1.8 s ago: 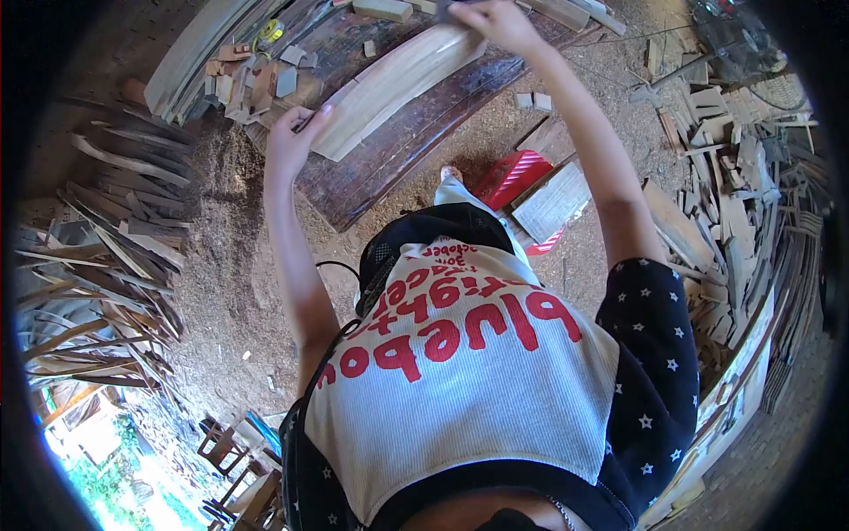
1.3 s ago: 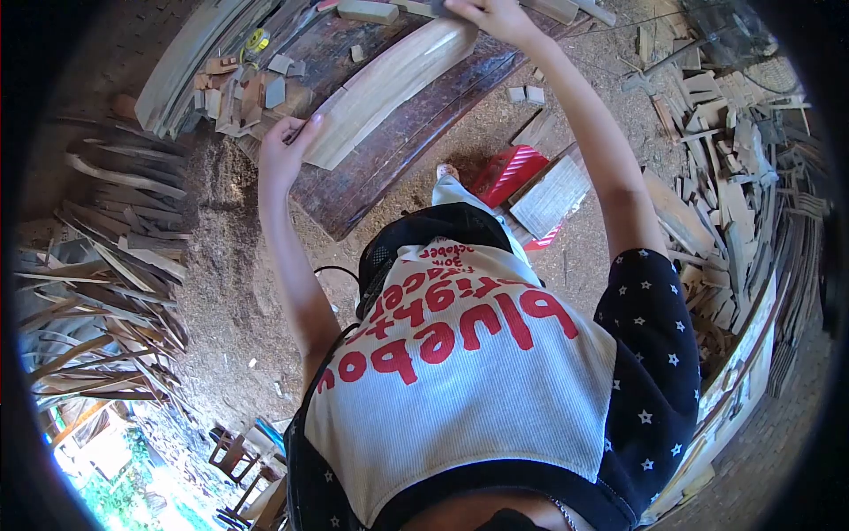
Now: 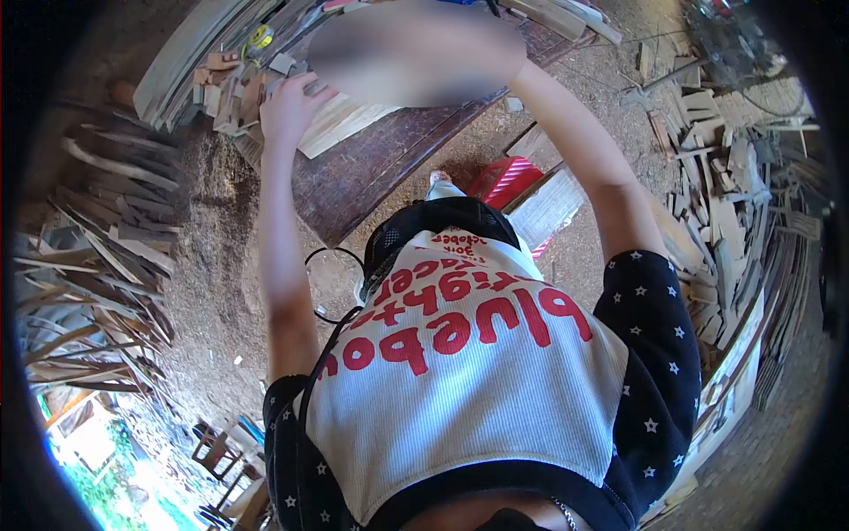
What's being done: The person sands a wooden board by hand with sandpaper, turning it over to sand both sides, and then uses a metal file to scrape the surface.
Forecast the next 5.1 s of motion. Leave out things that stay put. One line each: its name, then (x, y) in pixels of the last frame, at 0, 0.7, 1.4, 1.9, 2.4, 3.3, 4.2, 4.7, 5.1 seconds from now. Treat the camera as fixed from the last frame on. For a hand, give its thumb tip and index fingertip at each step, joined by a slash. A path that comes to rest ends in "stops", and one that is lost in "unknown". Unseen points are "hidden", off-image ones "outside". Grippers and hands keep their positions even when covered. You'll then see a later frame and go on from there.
curved pale wooden board: (378, 88) (371, 93) (379, 88) (378, 92) (380, 93) (382, 96) (367, 113) (372, 108) (372, 108)
dark gray sandpaper: hidden hidden (453, 23) (471, 27) (469, 35) (483, 41) (450, 56) (430, 62) (380, 83)
left hand: (349, 85)/(323, 76) (351, 88)/(324, 74) (355, 91)/(329, 75) (358, 94)/(329, 74) (360, 99)/(331, 79) (360, 98)/(337, 80) (319, 83)/(335, 90) (266, 85)/(331, 69) (371, 75)/(378, 50)
right hand: (377, 43)/(396, 38) (426, 27)/(450, 32) (452, 23)/(464, 31) (475, 20)/(491, 37) (473, 38)/(492, 50) (477, 31)/(485, 41) (462, 62)/(473, 66) (434, 64)/(447, 69) (377, 77)/(400, 86)

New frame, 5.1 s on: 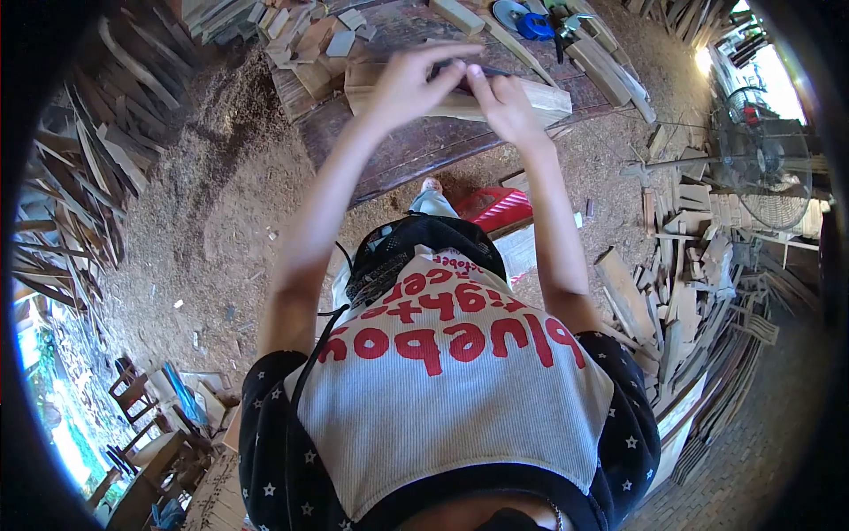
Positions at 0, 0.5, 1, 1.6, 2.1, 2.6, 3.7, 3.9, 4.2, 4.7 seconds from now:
curved pale wooden board: (458, 97) (450, 89) (453, 85) (455, 84) (455, 83) (460, 81) (452, 77) (455, 77) (451, 86) (445, 115)
dark gray sandpaper: (464, 77) (420, 64) (410, 67) (349, 63) (383, 60) (389, 62) (491, 79) (385, 55) (316, 68) (329, 74)
left hand: (467, 67)/(479, 49) (423, 93)/(432, 74) (405, 115)/(413, 115) (371, 75)/(369, 59) (396, 91)/(406, 81) (414, 95)/(413, 79) (504, 107)/(504, 92) (401, 84)/(405, 76) (327, 96)/(322, 82) (340, 93)/(335, 81)
right hand: (467, 71)/(472, 88) (550, 76)/(529, 75) (545, 76)/(530, 72) (535, 78)/(526, 74) (539, 75)/(528, 71) (539, 76)/(530, 72) (535, 76)/(525, 72) (528, 77)/(526, 69) (476, 103)/(510, 79) (468, 94)/(505, 108)

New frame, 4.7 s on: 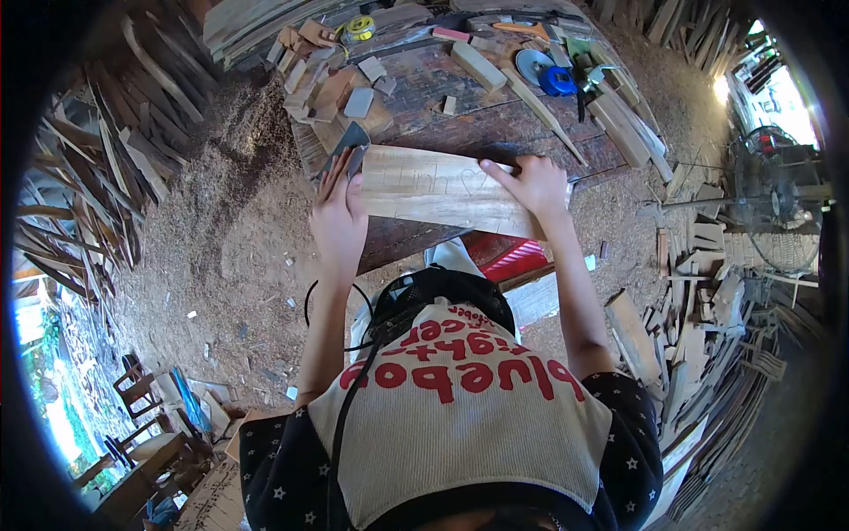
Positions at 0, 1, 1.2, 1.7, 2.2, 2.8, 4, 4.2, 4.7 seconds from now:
dark gray sandpaper: (345, 151) (392, 142) (486, 185) (479, 194) (485, 198) (380, 174) (429, 148) (479, 195) (480, 191)
left hand: (356, 174)/(351, 158) (414, 180)/(413, 161) (496, 216)/(502, 193) (486, 231)/(494, 212) (491, 232)/(497, 217) (393, 212)/(398, 196) (445, 179)/(447, 171) (482, 226)/(491, 217) (483, 222)/(493, 213)
right hand: (484, 169)/(521, 179) (550, 158)/(545, 180) (552, 158)/(545, 180) (548, 158)/(541, 178) (548, 156)/(541, 179) (549, 154)/(541, 175) (547, 151)/(539, 169) (552, 153)/(544, 172) (549, 152)/(543, 177)

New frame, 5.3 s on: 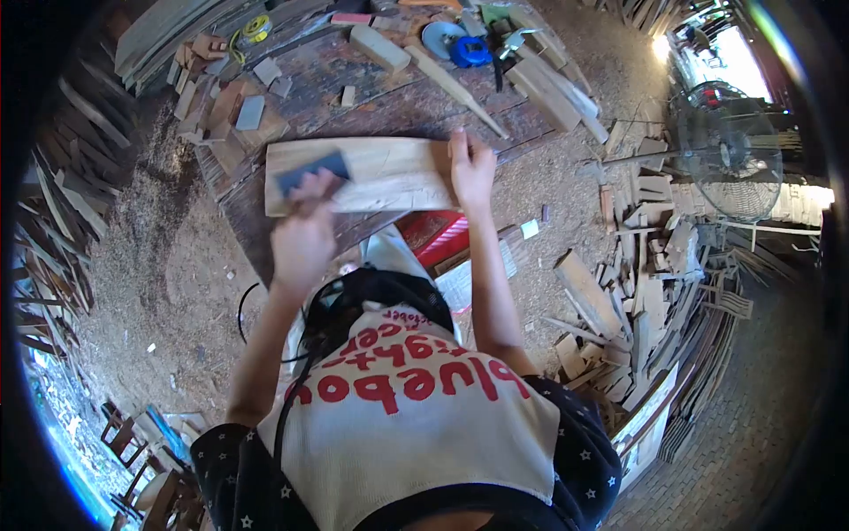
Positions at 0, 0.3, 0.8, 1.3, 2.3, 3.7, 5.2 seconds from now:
curved pale wooden board: (371, 174) (365, 172) (367, 173) (370, 173) (381, 164) (402, 159) (395, 171)
dark gray sandpaper: (312, 175) (402, 161) (414, 190) (392, 172) (403, 161) (328, 130) (452, 144)
left hand: (329, 211)/(333, 205) (419, 188)/(420, 179) (427, 222)/(432, 205) (403, 202)/(406, 184) (413, 188)/(422, 176) (347, 160)/(344, 147) (339, 142)/(348, 134)
right hand: (457, 130)/(454, 149) (456, 127)/(451, 148) (456, 124)/(453, 147) (457, 126)/(453, 141) (458, 126)/(455, 137) (469, 125)/(464, 136) (420, 157)/(425, 149)

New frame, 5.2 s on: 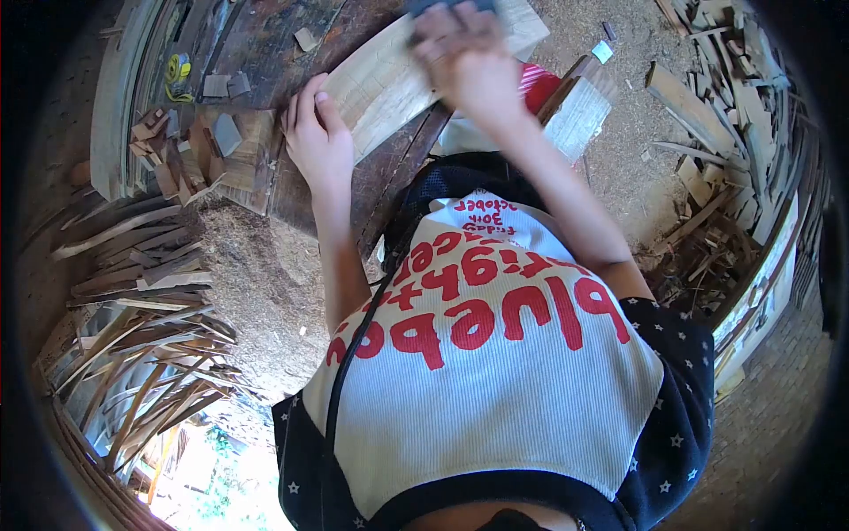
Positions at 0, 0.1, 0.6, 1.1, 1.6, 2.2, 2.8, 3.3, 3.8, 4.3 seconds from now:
curved pale wooden board: (405, 77) (409, 72) (411, 63) (419, 61) (408, 69) (385, 74) (380, 83) (370, 79) (379, 77) (415, 58)
dark gray sandpaper: (448, 11) (384, 68) (442, 23) outside (433, 53) (457, 38) (425, 50) (371, 101) (393, 78) (478, 9)
left hand: (321, 94)/(325, 77) (319, 96)/(324, 78) (317, 94)/(322, 76) (318, 100)/(321, 76) (318, 96)/(319, 79) (335, 106)/(326, 90) (333, 107)/(316, 94) (333, 111)/(313, 95) (330, 116)/(312, 95) (327, 96)/(328, 75)
right hand: (421, 46)/(423, 34) (372, 111)/(371, 97) (429, 67)/(422, 44) (475, 17)/(478, 9) (414, 88)/(409, 72) (455, 56)/(441, 45) (412, 60)/(410, 46) (377, 132)/(364, 110) (402, 111)/(383, 94) (461, 54)/(454, 31)

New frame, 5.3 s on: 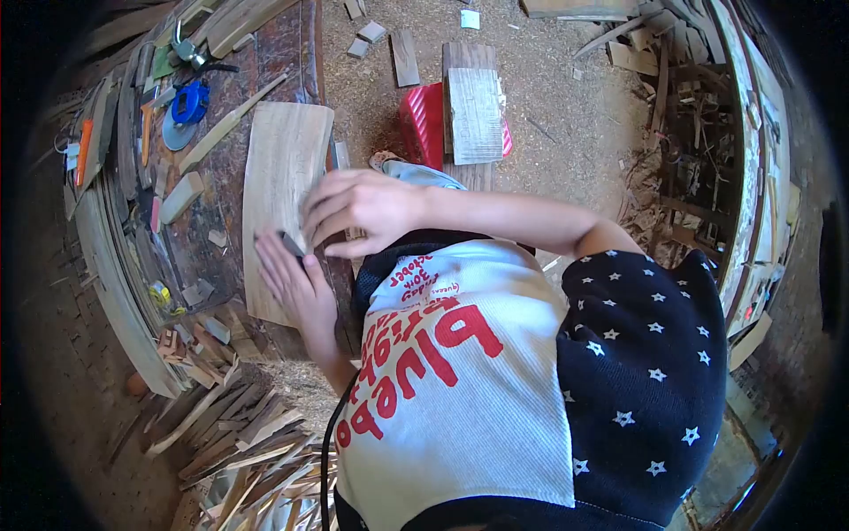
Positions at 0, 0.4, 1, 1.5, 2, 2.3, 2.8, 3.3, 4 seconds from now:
dark gray sandpaper: (285, 250) (276, 182) (264, 196) (266, 263) (266, 224) (258, 207) (265, 288) (256, 234) (262, 269)
left hand: (306, 254)/(267, 230) (300, 180)/(259, 154) (289, 195)/(249, 172) (287, 259)/(250, 239) (288, 226)/(255, 197) (285, 205)/(247, 183) (283, 279)/(250, 263) (280, 229)/(242, 214) (286, 261)/(245, 254)
right hand: (337, 255)/(327, 242) (350, 176)/(341, 167) (303, 143)/(289, 99) (308, 138)/(291, 98) (309, 141)/(293, 94) (307, 142)/(291, 97) (309, 141)/(291, 99) stops

